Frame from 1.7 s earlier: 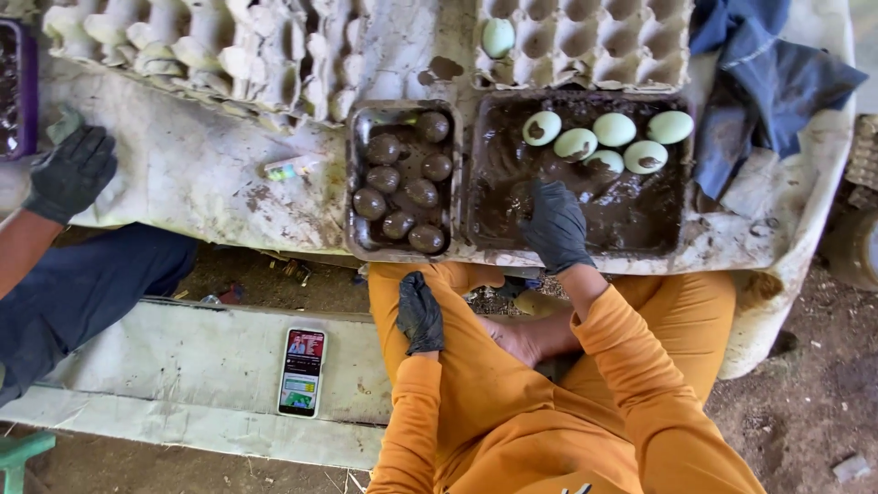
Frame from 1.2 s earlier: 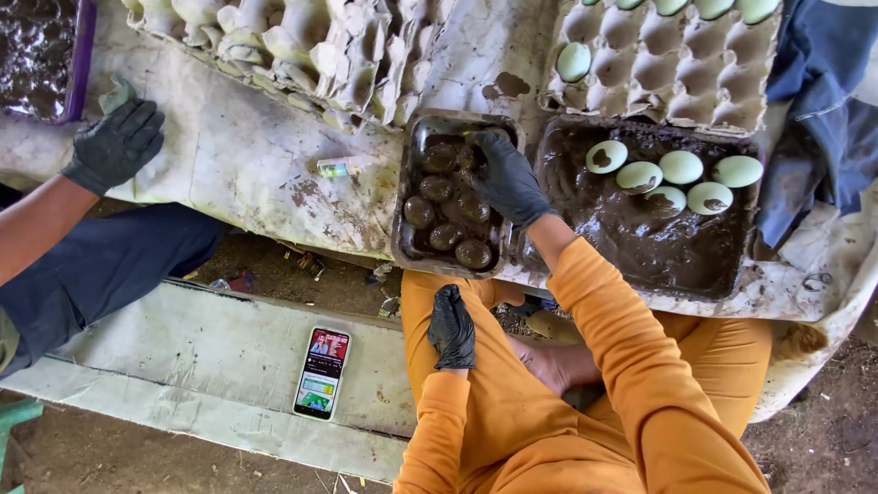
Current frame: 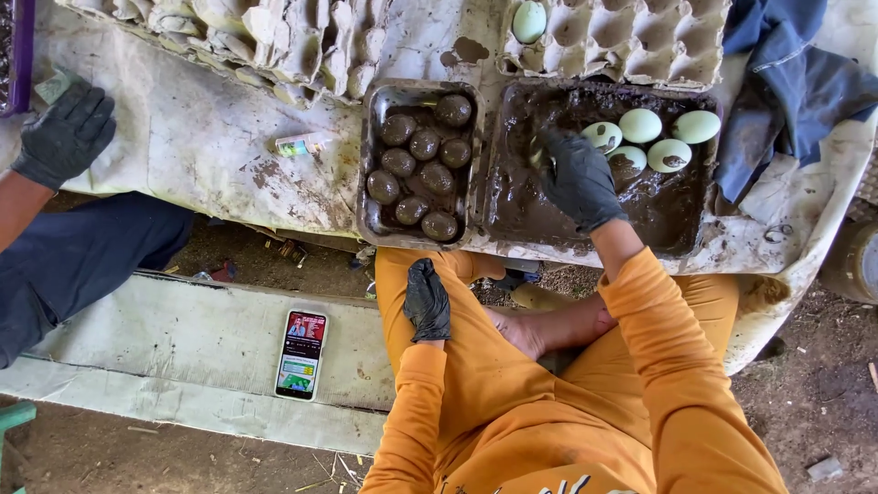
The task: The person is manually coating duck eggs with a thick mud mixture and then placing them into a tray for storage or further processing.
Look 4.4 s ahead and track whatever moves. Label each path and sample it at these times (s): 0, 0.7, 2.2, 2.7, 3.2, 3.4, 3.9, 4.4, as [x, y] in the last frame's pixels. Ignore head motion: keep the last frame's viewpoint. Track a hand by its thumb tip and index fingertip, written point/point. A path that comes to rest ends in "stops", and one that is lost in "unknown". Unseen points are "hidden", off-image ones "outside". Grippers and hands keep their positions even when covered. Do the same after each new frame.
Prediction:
duck egg: [545, 155] [533, 186] [573, 207] [593, 208] [592, 191] [597, 178] [546, 182] [525, 188]
right hand: [538, 164]/[531, 134] [526, 205]/[528, 160] [562, 216]/[560, 203] [599, 214]/[608, 202] [611, 193]/[623, 182] [612, 187]/[628, 160] [545, 191]/[549, 172] [521, 196]/[531, 164]

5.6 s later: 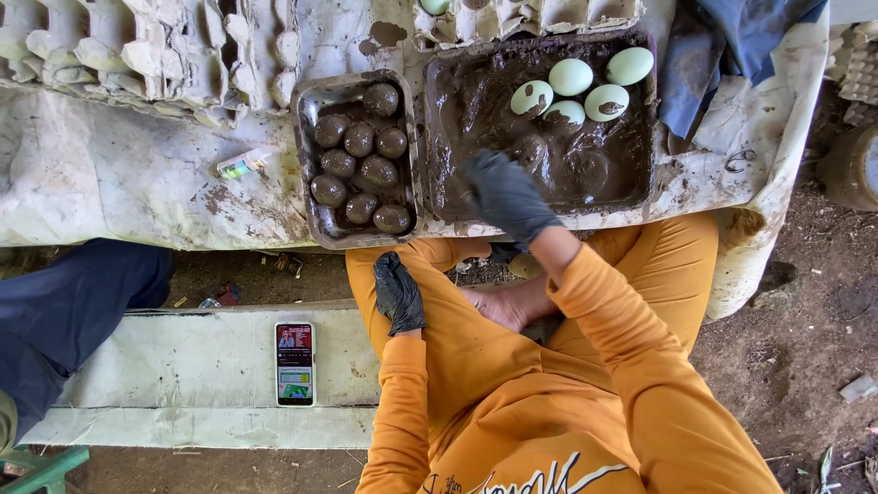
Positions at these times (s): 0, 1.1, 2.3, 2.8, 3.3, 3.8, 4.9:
duck egg: [476, 187] [523, 166] [524, 170] [576, 169] [546, 157] [532, 179] [530, 181]
right hand: [466, 200]/[470, 180] [515, 188]/[525, 151] [516, 193]/[514, 164] [588, 175]/[610, 141] [549, 164]/[547, 140] [570, 171]/[566, 139] [546, 160]/[537, 145]

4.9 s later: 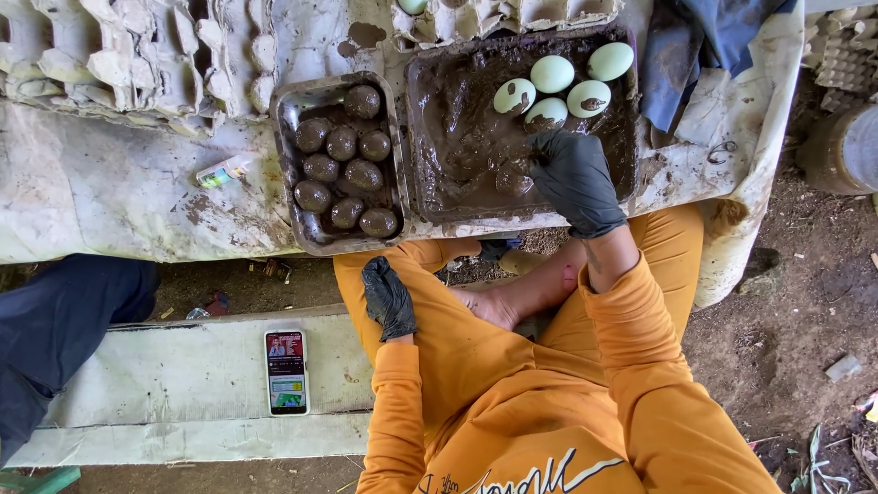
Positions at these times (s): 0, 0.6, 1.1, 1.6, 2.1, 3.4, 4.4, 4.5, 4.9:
duck egg: [516, 178] [499, 164] [498, 167] [492, 170] [488, 160] [333, 111] [317, 107] stops
duck egg: [514, 96] [514, 96] [514, 96] [514, 96] [514, 96] [514, 96] [508, 101] [504, 116] [494, 131]
right hand: [531, 157]/[521, 142] [505, 177]/[502, 140] [499, 180]/[510, 136] [496, 185]/[503, 145] [479, 184]/[480, 136] [331, 138]/[310, 95] [501, 140]/[507, 78] [496, 161]/[498, 114] [498, 145]/[494, 113]

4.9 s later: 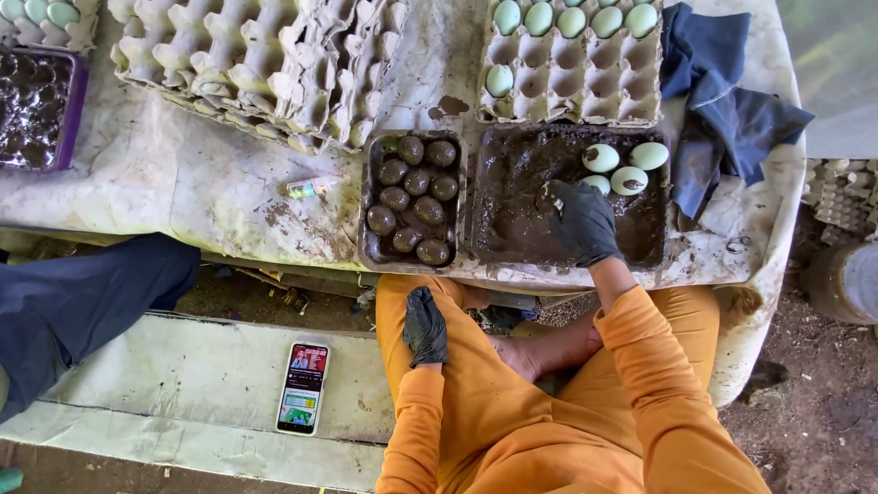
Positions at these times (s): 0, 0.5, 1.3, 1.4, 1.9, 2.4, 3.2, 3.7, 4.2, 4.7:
duck egg: [551, 198] [545, 215] [498, 157] [498, 183] [507, 218] [552, 218] [582, 230] [613, 243] [640, 235] [613, 246]
right hand: [551, 210]/[551, 185] [523, 230]/[532, 186] [502, 174]/[500, 163] [495, 197]/[487, 183] [504, 213]/[509, 205] [539, 229]/[541, 210] [563, 249]/[566, 228] [595, 244]/[595, 238] [635, 242]/[645, 215] [636, 239]/[637, 222]

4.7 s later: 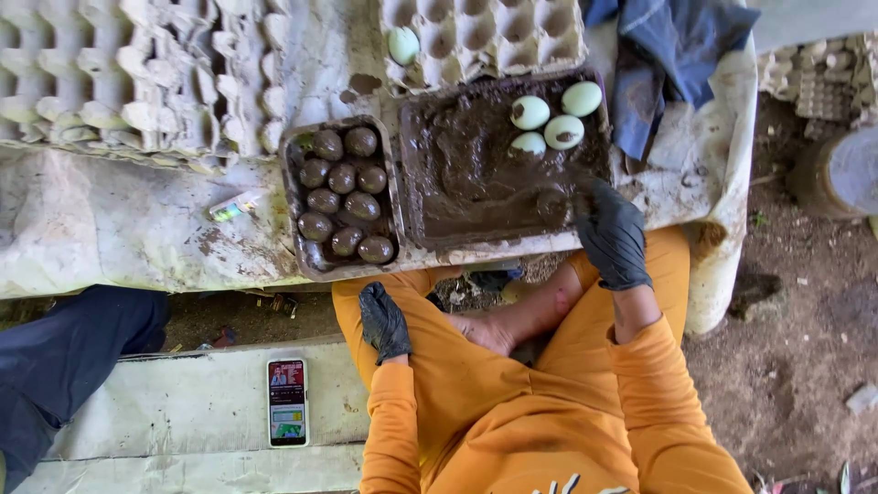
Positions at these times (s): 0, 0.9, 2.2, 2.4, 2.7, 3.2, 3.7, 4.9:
duck egg: [553, 204] [486, 215] [453, 170] [455, 171] [449, 138] [450, 184] [459, 181] [424, 166]
right hand: [575, 193]/[574, 174] [481, 231]/[491, 219] [458, 215]/[480, 196] [457, 219]/[466, 202] [454, 151]/[446, 124] [459, 194]/[449, 170] [468, 189]/[475, 152] [416, 160]/[406, 138]

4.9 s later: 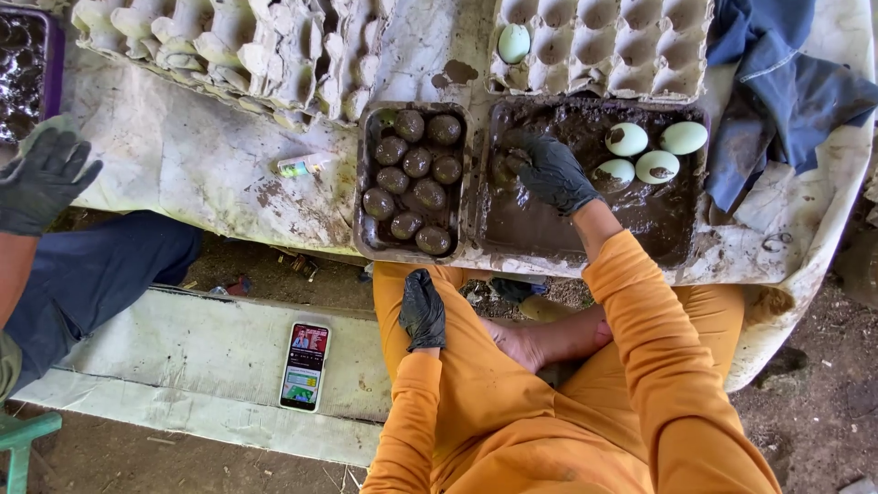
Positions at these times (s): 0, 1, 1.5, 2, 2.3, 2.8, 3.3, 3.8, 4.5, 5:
duck egg: [510, 162] [544, 227] [587, 226] [606, 228] [633, 230] [639, 229] [638, 235] [626, 237] [609, 223] [539, 226]
right hand: [506, 154]/[499, 130] [544, 234]/[546, 208] [573, 241]/[567, 207] [589, 234]/[585, 222] [614, 233]/[612, 217] [668, 230]/[673, 209] [624, 233]/[629, 221] [639, 252]/[657, 235] [604, 216]/[611, 200] [541, 236]/[554, 212]

